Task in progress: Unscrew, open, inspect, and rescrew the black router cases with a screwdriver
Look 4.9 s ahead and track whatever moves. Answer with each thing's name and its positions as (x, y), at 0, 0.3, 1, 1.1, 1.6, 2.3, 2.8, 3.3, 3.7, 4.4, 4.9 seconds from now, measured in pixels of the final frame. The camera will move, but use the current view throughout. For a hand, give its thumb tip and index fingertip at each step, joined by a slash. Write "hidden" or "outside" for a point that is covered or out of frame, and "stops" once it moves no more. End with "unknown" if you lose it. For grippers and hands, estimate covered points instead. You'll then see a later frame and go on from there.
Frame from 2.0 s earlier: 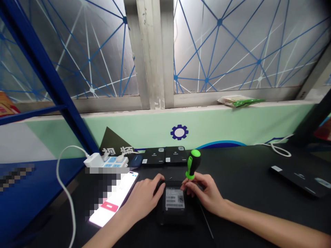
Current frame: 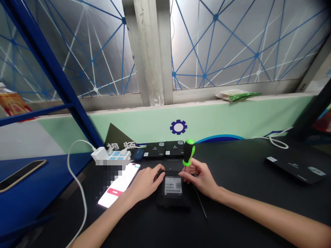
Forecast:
lime green and black screwdriver: (187, 163) (185, 164) (186, 162) (187, 162) (184, 161) (183, 166) (183, 162) (188, 159) (200, 155) (203, 173) (200, 174)
left hand: (165, 173)/(164, 173) (165, 173)/(164, 173) (165, 173)/(165, 173) (165, 173)/(165, 173) (165, 173)/(165, 173) (164, 173)/(165, 173) (165, 173)/(165, 173) (165, 173)/(166, 173) (165, 173)/(165, 173) (166, 174)/(169, 166) (167, 175)/(170, 170)
right hand: (180, 176)/(186, 174) (181, 174)/(184, 176) (182, 173)/(181, 175) (180, 174)/(182, 173) (181, 173)/(183, 173) (179, 176)/(184, 175) (183, 171)/(181, 173) (186, 169)/(183, 171) (192, 162)/(187, 164) (192, 163)/(188, 178) (188, 166)/(187, 181)

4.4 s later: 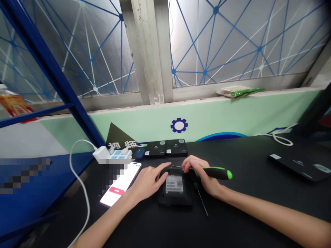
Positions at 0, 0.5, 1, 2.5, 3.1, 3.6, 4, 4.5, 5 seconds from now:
lime green and black screwdriver: (203, 171) (200, 172) (208, 163) (202, 173) (202, 176) (203, 174) stops
dark green and black screwdriver: (197, 186) (197, 186) (197, 186) (197, 186) (197, 186) (202, 189) (195, 178) (194, 157) (189, 148)
left hand: (167, 172)/(170, 164) (167, 173)/(171, 168) (171, 184)/(156, 181) (176, 203)/(174, 174) (177, 214)/(175, 170) unknown
right hand: (192, 161)/(189, 176) (188, 164)/(187, 179) (199, 152)/(198, 165) (194, 163)/(191, 157) (191, 168)/(195, 166) (192, 173)/(204, 178) (189, 161)/(201, 171) (200, 143)/(195, 148) (191, 132)/(189, 135)

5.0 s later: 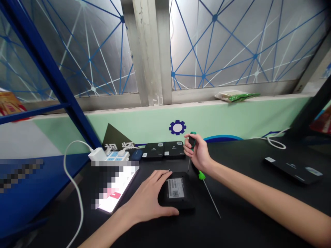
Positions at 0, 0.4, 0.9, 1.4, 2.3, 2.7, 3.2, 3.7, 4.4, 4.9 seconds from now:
dark green and black screwdriver: (191, 151) (183, 151) (182, 152) (182, 152) (181, 152) (184, 152) (182, 152) (180, 152) (178, 153) (176, 153)
right hand: (190, 134)/(188, 138) (183, 130)/(183, 142) (177, 133)/(174, 136) (183, 131)/(179, 137) (183, 132)/(181, 139) (184, 131)/(183, 139) (181, 133)/(182, 142) (184, 131)/(182, 141) (185, 133)/(183, 142) (181, 132)/(180, 142)

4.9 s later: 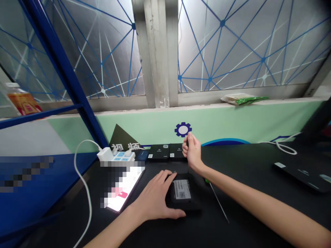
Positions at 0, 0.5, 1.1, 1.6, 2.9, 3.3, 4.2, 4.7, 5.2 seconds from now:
dark green and black screwdriver: (188, 153) (191, 154) (192, 156) (192, 158) (199, 167) (200, 180) (202, 183) stops
left hand: (184, 218)/(178, 174) (182, 222)/(181, 176) (180, 223)/(183, 176) (179, 223)/(183, 177) (170, 178)/(175, 174) (163, 178)/(159, 183) (163, 179)/(157, 187) stops
right hand: (189, 133)/(187, 143) (190, 132)/(190, 141) (189, 139)/(189, 145) (188, 140)/(190, 146) (189, 147)/(190, 155) (190, 160)/(191, 168) (188, 165)/(192, 170) (189, 188)/(177, 171) (188, 216)/(169, 182)

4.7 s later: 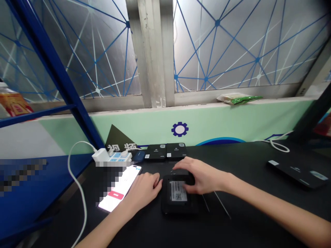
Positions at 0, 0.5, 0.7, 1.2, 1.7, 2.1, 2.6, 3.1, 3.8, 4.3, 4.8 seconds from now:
black router cover with white label: (179, 193) (178, 193) (179, 194) (179, 191) (179, 187) (179, 187) (176, 166) (167, 158) stops
green circuit board: hidden hidden hidden hidden (175, 204) (175, 204) (175, 204) (175, 204) (175, 204) (175, 204) (178, 194)
right hand: (185, 188)/(174, 171) (184, 217)/(165, 183) (185, 216)/(166, 185) (184, 216)/(169, 183) (184, 210)/(169, 178) (184, 211)/(170, 176) (179, 183)/(170, 156) (167, 171)/(161, 148) (170, 170)/(162, 151) (174, 173)/(166, 155) (187, 184)/(185, 182)

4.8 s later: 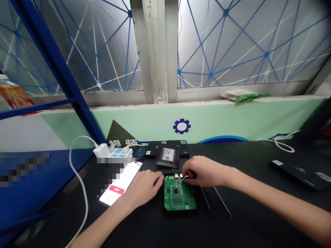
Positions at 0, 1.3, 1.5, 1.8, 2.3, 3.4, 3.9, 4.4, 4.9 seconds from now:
green circuit board: (180, 193) (176, 192) (176, 192) (175, 191) (178, 189) (199, 162) (199, 164) (200, 166) (194, 174)
left hand: (163, 175)/(155, 187) (157, 171)/(155, 179) (156, 172)/(153, 180) (156, 172)/(151, 181) (159, 172)/(154, 182) (164, 180)/(156, 188) (160, 182)/(157, 188) stops
right hand: (188, 181)/(186, 180) (189, 184)/(187, 182) (189, 184)/(187, 182) (188, 183)/(186, 181) (189, 183)/(186, 182) (197, 165)/(197, 164) (197, 165)/(196, 165) (196, 167)/(195, 167) (192, 173)/(193, 173)

